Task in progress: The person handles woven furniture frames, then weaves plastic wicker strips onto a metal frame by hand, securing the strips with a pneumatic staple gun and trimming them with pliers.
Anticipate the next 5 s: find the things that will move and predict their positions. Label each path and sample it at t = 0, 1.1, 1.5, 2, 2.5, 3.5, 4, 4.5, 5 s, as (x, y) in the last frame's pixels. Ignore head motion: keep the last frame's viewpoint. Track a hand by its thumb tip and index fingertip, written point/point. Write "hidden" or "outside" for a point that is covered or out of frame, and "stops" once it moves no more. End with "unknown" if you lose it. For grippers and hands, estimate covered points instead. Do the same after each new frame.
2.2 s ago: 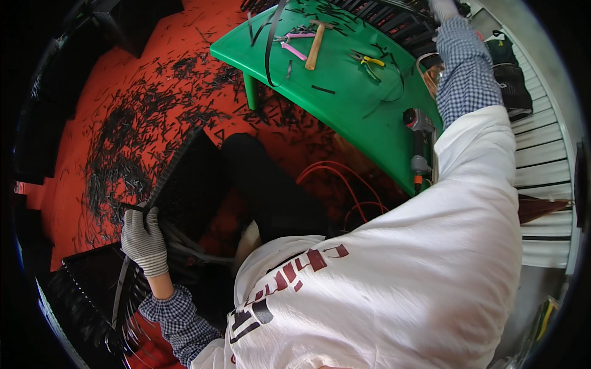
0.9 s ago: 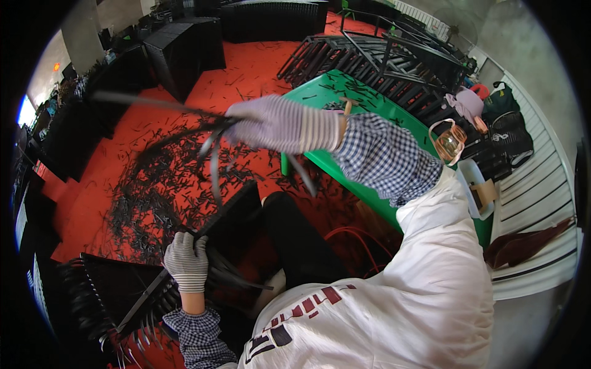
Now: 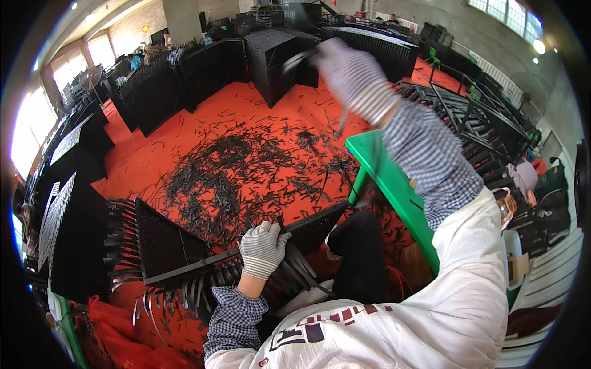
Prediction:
black woven wicker furniture frame: (226, 258) (236, 233) (237, 240) (235, 241) (267, 239) (254, 245) stops
grey pneumatic staple gun: hidden hidden hidden hidden (473, 248) (459, 209) (366, 236) (332, 260) (325, 258)
left hand: (287, 233)/(276, 230) (274, 220)/(264, 218) (280, 230)/(270, 227) (285, 216)/(272, 218) (277, 217)/(268, 217) (280, 215)/(271, 211) (292, 212)/(283, 210) (290, 209)/(281, 207) (288, 210)/(279, 214)
right hand: (316, 62)/(320, 57) (435, 154)/(440, 146) (438, 164)/(441, 155) (376, 190)/(374, 181) (483, 223)/(490, 219) (473, 211)/(469, 204) (382, 235)/(369, 221) (355, 264)/(334, 241) (349, 260)/(328, 243)

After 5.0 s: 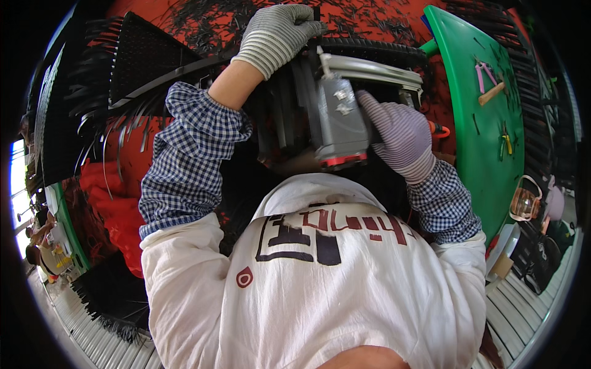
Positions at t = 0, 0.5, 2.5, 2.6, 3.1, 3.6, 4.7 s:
black woven wicker furniture frame: (251, 69) (247, 72) (258, 65) (260, 64) (267, 69) (270, 55) (237, 70)
grey pneumatic staple gun: (351, 113) (432, 100) (350, 113) (351, 113) (486, 157) hidden hidden
pink-handled pliers: (483, 72) (483, 72) (483, 72) (483, 72) (483, 72) (477, 67) (362, 46)
left hand: (318, 28)/(303, 31) (312, 23)/(300, 34) (325, 25)/(311, 33) (325, 28)/(314, 33) (315, 51)/(301, 40) (296, 51)/(297, 37) (312, 50)/(289, 28)
right hand: (376, 131)/(361, 94) (439, 125)/(453, 99) (379, 133)/(373, 98) (381, 136)/(376, 99) (481, 162)/(493, 164) (474, 74)/(484, 68) (366, 57)/(353, 19)

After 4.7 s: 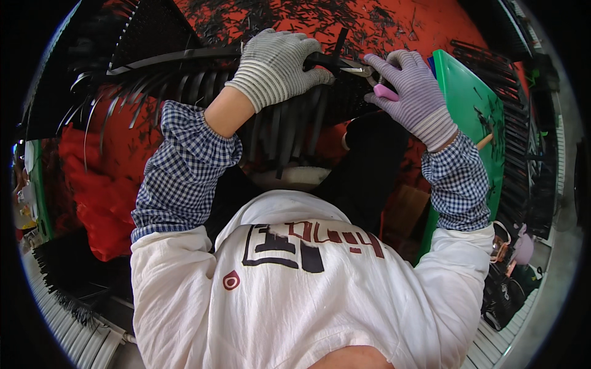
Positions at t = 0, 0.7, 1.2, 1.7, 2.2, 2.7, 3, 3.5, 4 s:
black woven wicker furniture frame: (249, 74) (256, 75) (254, 81) (252, 87) (247, 103) (246, 116) (251, 119) (250, 142) (268, 129)
pink-handled pliers: (374, 81) (473, 94) (471, 129) stops
left hand: (325, 73)/(309, 45) (325, 65)/(323, 47) (327, 69)/(320, 52) (330, 82)/(328, 63) (336, 101)/(326, 79) (332, 113)/(322, 91) (332, 116)/(323, 94) (309, 146)/(300, 116) (317, 146)/(319, 111)
right hand: (374, 91)/(373, 54) (459, 87)/(471, 84) (407, 99)/(414, 82) (344, 90)/(345, 83) (355, 69)/(349, 61) (357, 48)/(363, 52) (364, 88)/(355, 76) (346, 97)/(339, 88) (336, 120)/(330, 116)

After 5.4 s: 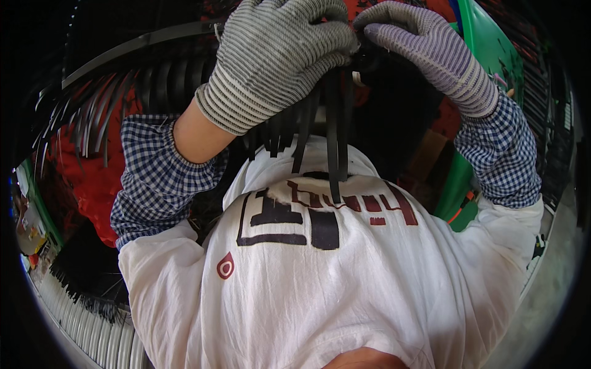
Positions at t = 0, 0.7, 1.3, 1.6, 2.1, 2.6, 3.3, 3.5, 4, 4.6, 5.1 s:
black woven wicker furniture frame: (240, 60) (280, 48) (333, 23) (376, 15) (375, 16) (398, 11) (387, 11) (394, 4) (398, 5) (385, 3) (417, 5)
left hand: (347, 54)/(355, 35) (377, 57)/(390, 47) outside outside (438, 31)/(454, 22) (459, 15)/(461, 7) (460, 33)/(458, 18) (452, 24)/(458, 12) (451, 21)/(454, 6) (457, 22)/(445, 0) (458, 11)/outside
right hand: (371, 29)/(359, 28) (402, 21)/(390, 26) (438, 10)/(425, 6) (441, 46)/(448, 15) (449, 41)/(452, 15) (447, 32)/(463, 19) (450, 60)/(459, 53) (442, 61)/(450, 54) (476, 45)/(482, 37) (477, 1)/(480, 1) (540, 148)/(540, 147)

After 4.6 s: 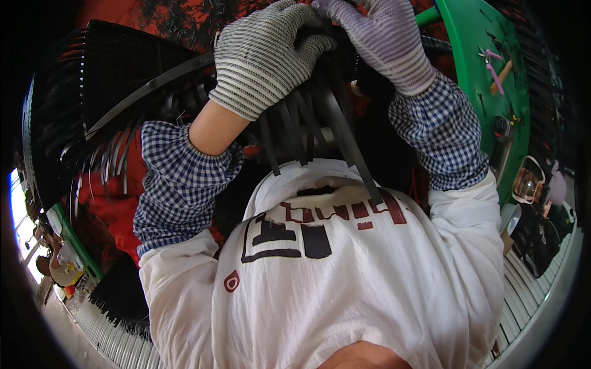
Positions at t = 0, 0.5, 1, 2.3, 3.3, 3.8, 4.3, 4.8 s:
black woven wicker furniture frame: (245, 78) (267, 63) (251, 81) (236, 79) (238, 78) (238, 76) (232, 81) (262, 77)
grey pneumatic staple gun: (501, 137) (501, 137) (502, 136) (376, 134) (372, 135) (368, 136) (438, 144) (497, 149)
left hand: (324, 42)/(306, 27) (321, 28)/(318, 12) (333, 23)/(332, 15) (339, 17)/(326, 9) (341, 19)/(327, 11) (338, 20)/(324, 11) (338, 21)/(318, 15) (323, 68)/(302, 33)
right hand: (324, 7)/(326, 4) (526, 115)/(527, 114) (494, 139)/(508, 138) (384, 147)/(392, 112) (379, 148)/(389, 114) (378, 150)/(384, 116) (439, 160)/(462, 133) (495, 144)/(506, 150)

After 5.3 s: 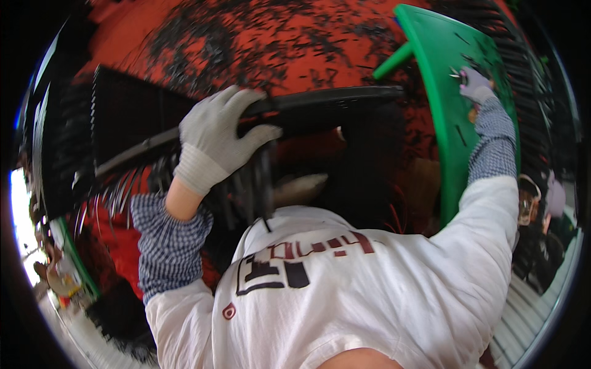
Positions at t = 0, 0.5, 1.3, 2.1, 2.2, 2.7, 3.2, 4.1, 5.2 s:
black woven wicker furniture frame: (222, 129) (206, 135) (201, 139) (206, 136) (204, 139) (204, 145) (208, 153) (212, 164) (206, 149)
pink-handled pliers: (464, 78) (347, 100) (305, 109) (430, 99) (443, 100) (443, 100) (443, 100) hidden hidden
left hand: (272, 128)/(255, 99) (281, 120)/(257, 86) (282, 117)/(259, 82) (270, 107)/(264, 87) (269, 109)/(262, 89) (289, 115)/(273, 94) (292, 127)/(274, 105) (289, 131)/(285, 106) (264, 113)/(259, 89)
right hand: (461, 84)/(463, 67) (365, 93)/(347, 51) (330, 100)/(302, 70) (435, 63)/(441, 47) (371, 82)/(371, 53) (304, 98)/(297, 94) (286, 69)/(295, 76) (299, 111)/(279, 111) (274, 72)/(279, 68)

